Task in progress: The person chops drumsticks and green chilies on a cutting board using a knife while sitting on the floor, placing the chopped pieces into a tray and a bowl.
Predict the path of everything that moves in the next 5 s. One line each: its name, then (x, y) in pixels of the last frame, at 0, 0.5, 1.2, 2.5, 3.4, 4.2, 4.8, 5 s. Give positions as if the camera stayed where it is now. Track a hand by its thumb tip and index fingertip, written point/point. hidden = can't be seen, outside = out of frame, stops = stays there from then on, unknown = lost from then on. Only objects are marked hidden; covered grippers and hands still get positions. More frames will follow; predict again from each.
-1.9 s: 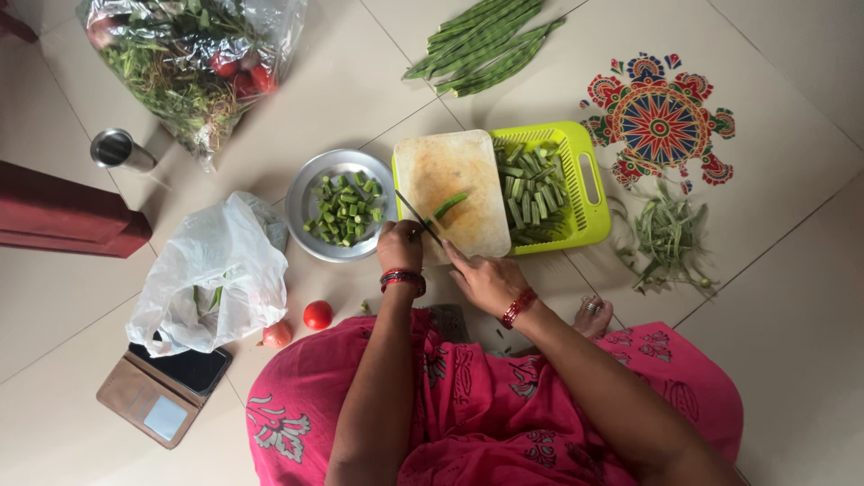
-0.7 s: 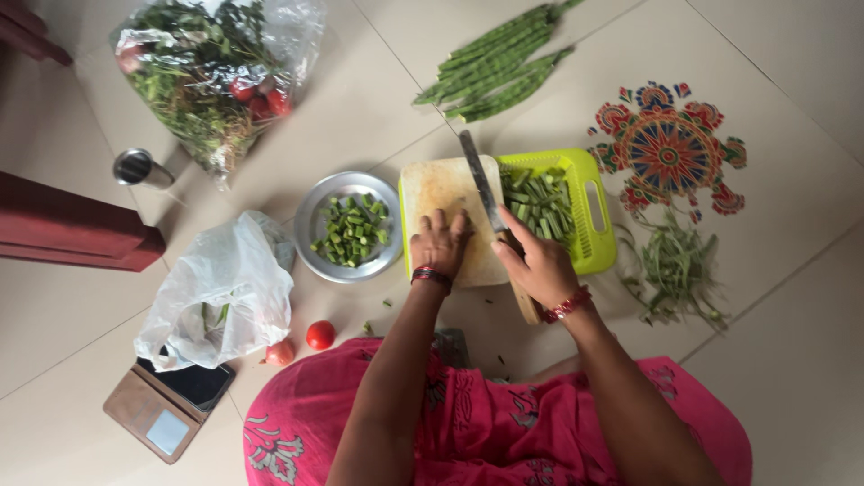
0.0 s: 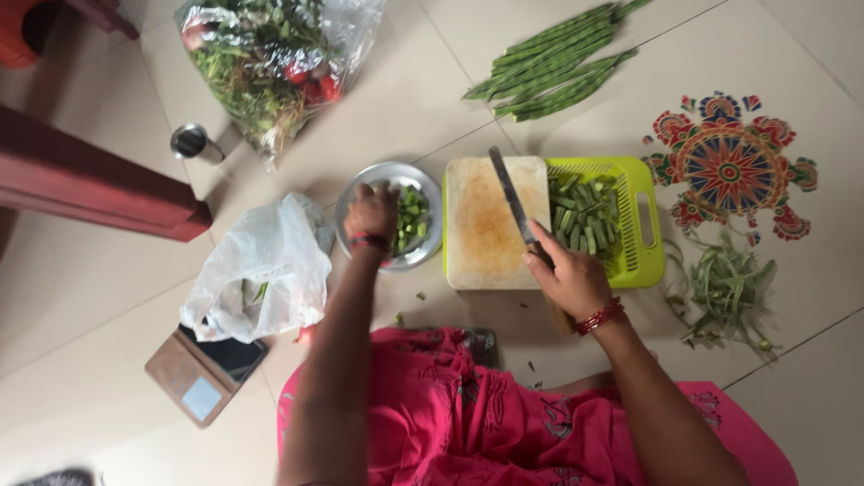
knife with wooden handle: (529, 238) (520, 247) (523, 244) (540, 304) (637, 242) (513, 264) stops
green okra pod: hidden (267, 280) (256, 290) hidden (503, 244) (489, 235) (466, 235) (471, 238)
left hand: (393, 192)/(387, 187) (262, 287)/(258, 297) (242, 306)/(243, 305) (509, 330)/(504, 325) (503, 257)/(498, 240) (482, 242)/(479, 242) (467, 239)/(456, 231) (468, 242)/(459, 234)
right hand: (527, 260)/(532, 220) (520, 268)/(524, 230) (528, 267)/(533, 231) (532, 339)/(535, 330) (639, 268)/(633, 240) (532, 309)/(523, 271) (520, 301)/(522, 264) (517, 305)/(519, 268)

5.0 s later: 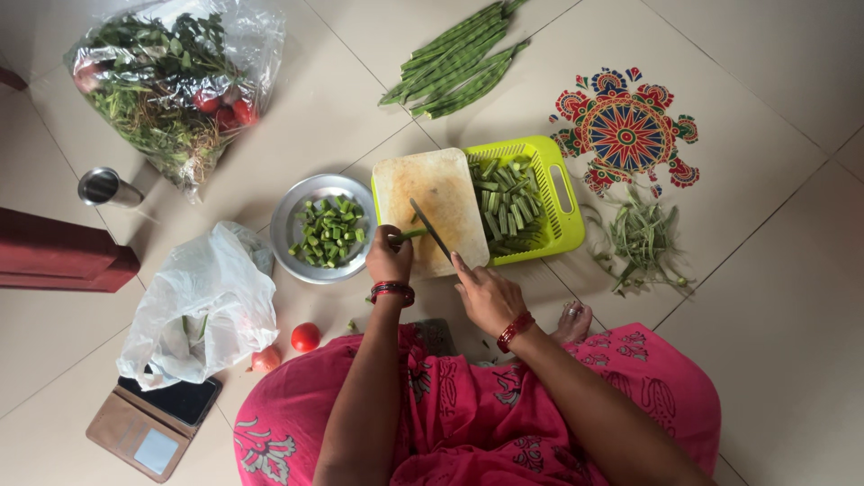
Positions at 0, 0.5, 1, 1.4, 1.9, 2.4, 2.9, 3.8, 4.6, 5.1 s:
knife with wooden handle: (447, 252) (446, 255) (449, 254) (450, 249) (518, 220) (512, 279) (509, 274) (461, 249) (446, 246) (437, 244)
green okra pod: (408, 235) (411, 233) (412, 232) (389, 228) (416, 217) (415, 228) (407, 216) (429, 222) stops
left hand: (405, 239)/(396, 232) (407, 242)/(397, 242) (410, 244)/(398, 243) (393, 237)/(381, 242) (415, 228)/(405, 221) (410, 233)/(402, 229) (404, 223)/(396, 221) (424, 231)/(417, 225) (414, 233)/(414, 228) (413, 237)/(412, 231)
right hand: (460, 289)/(455, 253) (463, 289)/(455, 258) (483, 294)/(459, 256) (469, 281)/(459, 250) (535, 244)/(527, 217) (532, 286)/(511, 271) (523, 282)/(505, 272) (486, 284)/(469, 249) (465, 279)/(451, 245) (461, 274)/(443, 242)

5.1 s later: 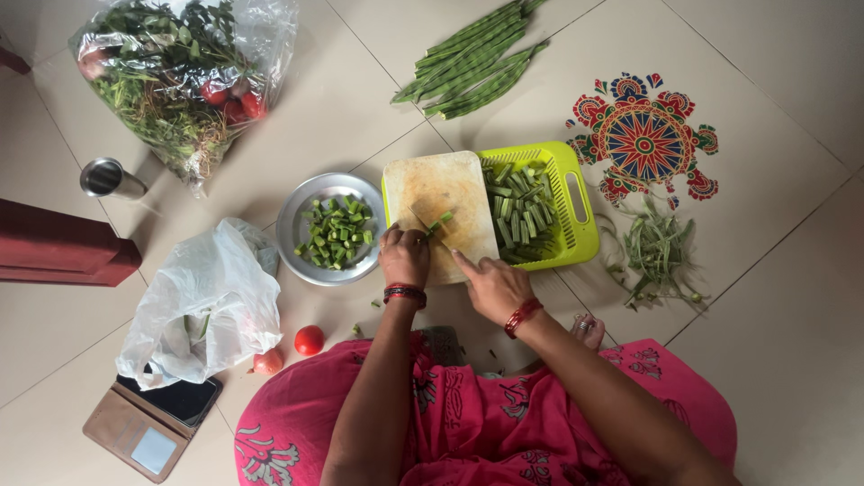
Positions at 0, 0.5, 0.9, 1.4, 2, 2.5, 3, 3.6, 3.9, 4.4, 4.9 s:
knife with wooden handle: (450, 251) (486, 229) (492, 227) (495, 230) (492, 237) (491, 234) (491, 238) (497, 232) (497, 226) (497, 275) (466, 298)
green okra pod: hidden hidden hidden hidden (217, 318) (219, 319) (221, 320) (224, 324) (191, 331) (400, 327) (447, 293)
left hand: (424, 243)/(424, 237) (431, 242)/(450, 221) (360, 230)/(369, 216) (303, 268)/(305, 263) (203, 316)/(203, 305) (206, 308)/(208, 316) (228, 328)/(217, 317) (221, 332)/(214, 332) (192, 352)/(188, 352) (364, 358)/(364, 352) (473, 335)/(462, 274)
right hand: (473, 283)/(456, 250) (497, 262)/(491, 220) (502, 257)/(495, 215) (503, 258)/(498, 218) (501, 265)/(496, 225) (501, 261)/(493, 223) (500, 264)/(492, 226) (507, 259)/(505, 222) (503, 255)/(505, 227) (477, 311)/(462, 291) (470, 325)/(466, 312)

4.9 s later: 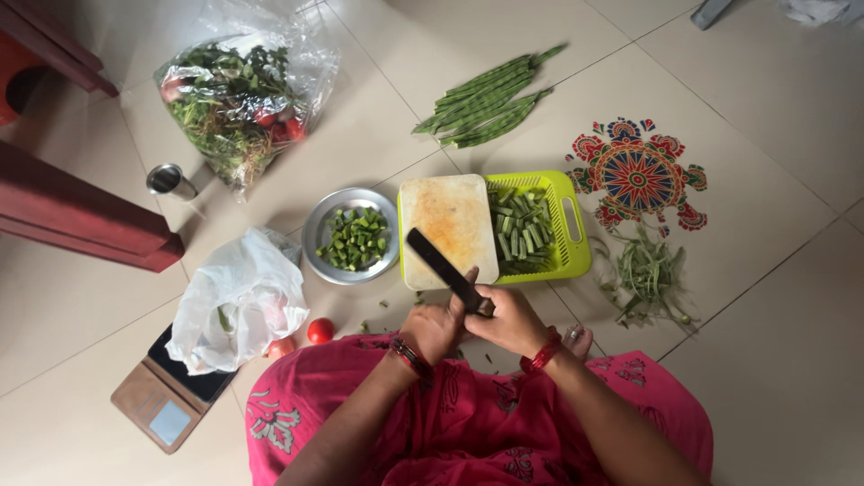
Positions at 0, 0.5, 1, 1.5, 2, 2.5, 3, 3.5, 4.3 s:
knife with wooden handle: (468, 294) (550, 248) (477, 263) (490, 266) (473, 277) (476, 272) (463, 278) (460, 282) (463, 287)
green okra pod: (452, 287) (492, 265) (433, 265) (459, 279) (460, 286) (439, 275) (457, 291) (457, 291) (396, 260)
left hand: (472, 329)/(466, 271) (409, 292)/(409, 288) (445, 280)/(451, 271) (445, 282)/(450, 269) (453, 294)/(453, 277) (434, 276)/(418, 256) (448, 286)/(446, 262) (447, 285)/(449, 265) (411, 274)/(380, 258)
right hand: (470, 318)/(467, 307) (516, 267)/(516, 270) (471, 285)/(470, 279) (476, 280)/(489, 278) (462, 290)/(485, 288) (457, 300)/(488, 281) (448, 301)/(481, 283) (449, 295)/(481, 285) (458, 304)/(484, 292)

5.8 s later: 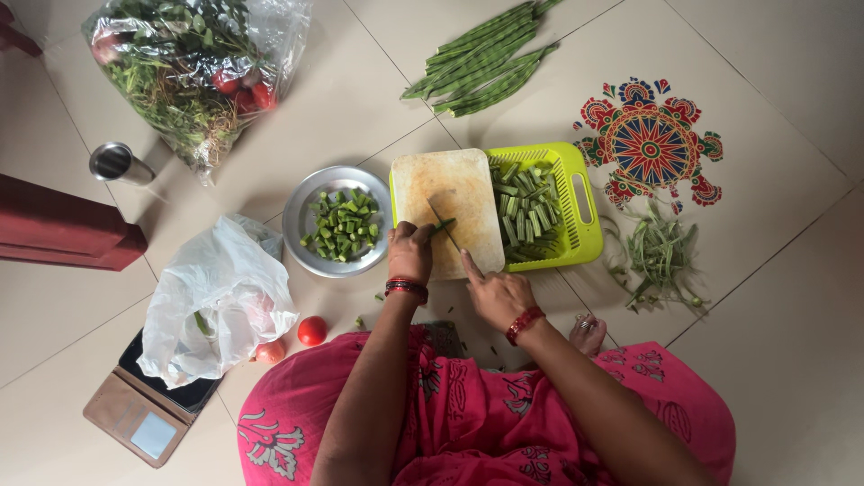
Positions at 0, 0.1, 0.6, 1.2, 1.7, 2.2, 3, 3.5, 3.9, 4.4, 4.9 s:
knife with wooden handle: (456, 247) (457, 245) (453, 253) (445, 251) (436, 261) (433, 256) (479, 227) (475, 235) (475, 236) (463, 244) (457, 238)
green okra pod: (440, 227) (440, 225) (427, 239) (430, 236) (429, 231) (430, 230) hidden hidden hidden hidden hidden
left hand: (425, 237)/(432, 227) (424, 240)/(432, 230) (416, 249)/(413, 238) (415, 250)/(414, 245) (416, 246)/(414, 241) (417, 249)/(416, 243) (428, 227)/(431, 225) (338, 217)/(329, 204) (195, 276)/(194, 280) (218, 306)/(214, 310) (245, 282)/(234, 294)
right hand: (472, 288)/(466, 250) (470, 284)/(464, 246) (468, 295)/(464, 254) (462, 291)/(453, 253) (454, 300)/(446, 261) (451, 295)/(441, 256) (478, 256)/(483, 213) (475, 263)/(478, 219) (473, 261)/(475, 221) (467, 273)/(466, 232) (461, 265)/(460, 224)

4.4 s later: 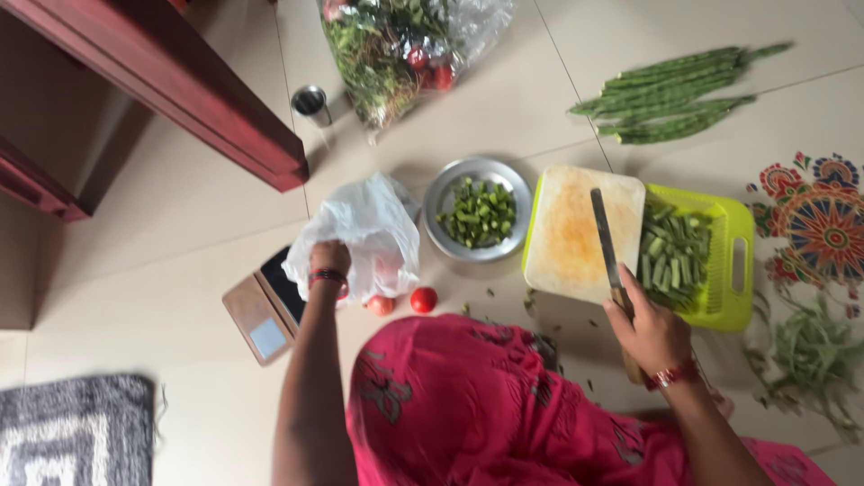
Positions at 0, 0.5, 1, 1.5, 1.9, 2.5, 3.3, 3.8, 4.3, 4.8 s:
knife with wooden handle: (613, 274) (606, 266) (620, 264) (656, 301) (660, 303) (794, 303) (605, 297) (586, 292) (603, 298) (610, 319)
green okra pod: hidden hidden (382, 257) (617, 315) (648, 302) (701, 281) (556, 260) (556, 259) (534, 243) (487, 239)
left hand: (348, 247)/(343, 250) (374, 236)/(359, 243) (374, 252)/(368, 221) (613, 333)/(627, 280) (619, 331)/(606, 314) (568, 281)/(561, 278) (543, 264)/(539, 263) (542, 268)/(539, 264) (524, 249)/(526, 245) (502, 236)/(490, 225)
right hand: (606, 303)/(621, 264) (600, 293)/(615, 255) (613, 287)/(627, 269) (632, 321)/(628, 314) (627, 317)/(630, 318) (741, 301)/(742, 302) (604, 325)/(621, 290) (597, 341)/(596, 296) (605, 326)/(613, 291) (624, 341)/(616, 307)

